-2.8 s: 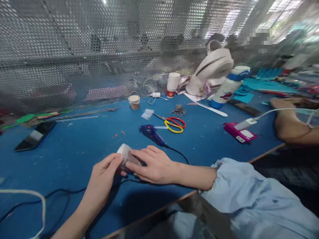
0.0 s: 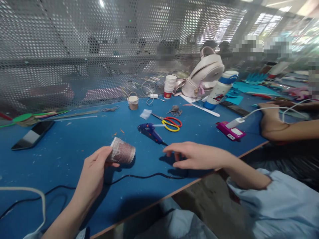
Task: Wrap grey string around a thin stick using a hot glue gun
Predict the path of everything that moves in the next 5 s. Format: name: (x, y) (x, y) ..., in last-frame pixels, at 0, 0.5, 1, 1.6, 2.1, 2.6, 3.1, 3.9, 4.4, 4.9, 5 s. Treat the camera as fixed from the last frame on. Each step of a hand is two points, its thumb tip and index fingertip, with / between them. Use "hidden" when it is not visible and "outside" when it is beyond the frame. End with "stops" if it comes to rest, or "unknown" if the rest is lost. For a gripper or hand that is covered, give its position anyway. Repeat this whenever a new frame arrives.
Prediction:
paper cup wrapped in string: (123, 152) (124, 152) (127, 155) (128, 155) (130, 158) (132, 160) (133, 153) (133, 158) (132, 155) stops
left hand: (112, 147)/(118, 151) (115, 147)/(120, 151) (125, 151)/(124, 157) (123, 149)/(128, 153) (123, 154)/(129, 157) (122, 153)/(126, 160) (124, 152)/(129, 153) (126, 154)/(130, 157) (123, 150)/(127, 152) (131, 155)/(130, 158) (131, 154)/(130, 156)

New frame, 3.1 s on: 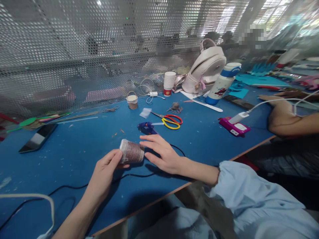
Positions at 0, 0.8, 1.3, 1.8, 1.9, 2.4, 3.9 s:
left hand: (123, 152)/(129, 153) (125, 154)/(129, 156) (121, 150)/(127, 152) (130, 155)/(130, 158) (131, 154)/(130, 156) (125, 153)/(127, 154) (122, 153)/(127, 150)
right hand: (145, 156)/(139, 145) (139, 163)/(131, 149) (135, 167)/(132, 141) (135, 168)/(132, 143) (134, 166)/(132, 143) (135, 155)/(133, 146) (141, 143)/(130, 154)

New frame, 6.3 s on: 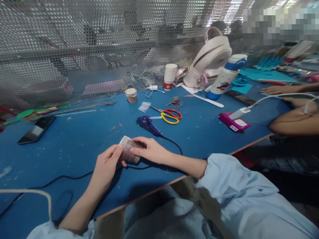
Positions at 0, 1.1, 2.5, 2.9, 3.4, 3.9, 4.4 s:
paper cup wrapped in string: (130, 150) (126, 149) (123, 146) (128, 142) (130, 137) (132, 133) (130, 129)
left hand: (123, 146)/(127, 151) (125, 147)/(127, 152) (123, 148)/(122, 142) (123, 153)/(129, 135) (129, 141)/(128, 130) (129, 132)/(129, 128) (127, 138)/(129, 125)
right hand: (131, 150)/(129, 142) (134, 153)/(133, 152) (212, 173)/(209, 182) (162, 134)/(159, 128) (148, 130)/(146, 126) (147, 131)/(148, 128) (148, 131)/(148, 128)

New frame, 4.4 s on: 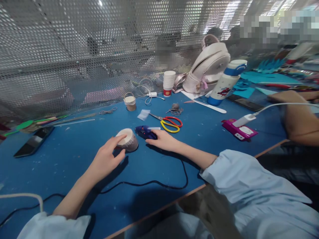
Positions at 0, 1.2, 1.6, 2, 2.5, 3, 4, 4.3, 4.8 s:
paper cup wrapped in string: (128, 140) (112, 139) (113, 140) (114, 141) (114, 140) (113, 141) (113, 141) (113, 141) (116, 139)
blue hot glue gun: (146, 133) (151, 128) (152, 128) (154, 131) (154, 131) (160, 122) stops
left hand: (124, 149)/(126, 135) (114, 144)/(115, 142) (117, 146)/(117, 139) (117, 147)/(117, 140) (118, 149)/(118, 139) (115, 160)/(123, 155) (134, 167)/(131, 176) (141, 179)/(148, 182) (107, 146)/(112, 143)
right hand: (146, 141)/(147, 137) (152, 132)/(151, 130) (155, 133)/(154, 133) (170, 125)/(166, 121) (170, 128)/(167, 124) (161, 127)/(159, 125) (173, 121)/(173, 115) (176, 121)/(175, 115) (177, 120)/(177, 115)

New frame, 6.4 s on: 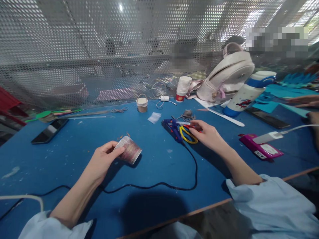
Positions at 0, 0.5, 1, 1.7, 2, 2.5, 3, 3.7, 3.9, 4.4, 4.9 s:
paper cup wrapped in string: (129, 150) (132, 150) (131, 148) (129, 144) (126, 142) (125, 143) (126, 143) (101, 134) (104, 135) (101, 136) (101, 136)
left hand: (125, 147)/(123, 151) (123, 143)/(127, 144) (127, 149)/(127, 143) (129, 152)/(131, 148) (126, 150)/(130, 147) (119, 146)/(121, 138) (129, 148)/(124, 135) (109, 136)/(94, 125) (111, 136)/(95, 127) (116, 143)/(100, 127) (117, 145)/(106, 129)
right hand: (190, 128)/(189, 123) (190, 129)/(189, 123) (190, 129)/(189, 123) (171, 131)/(175, 131) (172, 129)/(176, 130) (174, 129)/(176, 129) (205, 121)/(200, 124) (122, 106)/(125, 105) (115, 114)/(116, 110) (107, 113)/(107, 109) unknown

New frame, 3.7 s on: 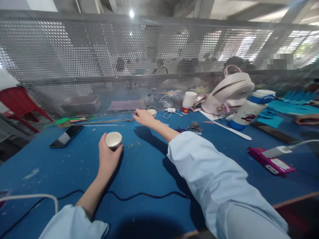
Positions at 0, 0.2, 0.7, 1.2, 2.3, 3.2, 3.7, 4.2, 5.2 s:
paper cup wrapped in string: (114, 141) (116, 143) (115, 144) (115, 144) (115, 144) (115, 144) (115, 144) (114, 142) (131, 137)
blue hot glue gun: (180, 131) (180, 131) (180, 131) (180, 131) (180, 131) (180, 131) (180, 131) (181, 134) (184, 138)
thin silvery stick: hidden hidden hidden hidden (119, 118) (156, 152) hidden hidden hidden
left hand: (122, 144)/(108, 133) (122, 144)/(109, 135) (130, 151)/(119, 135) (130, 153)/(123, 137) (130, 156)/(137, 149) (134, 161)/(137, 159) (117, 144)/(105, 137) (122, 141)/(108, 131) (122, 132)/(119, 126)
right hand: (134, 116)/(135, 116) (125, 124)/(126, 120) (117, 122)/(117, 118) unknown

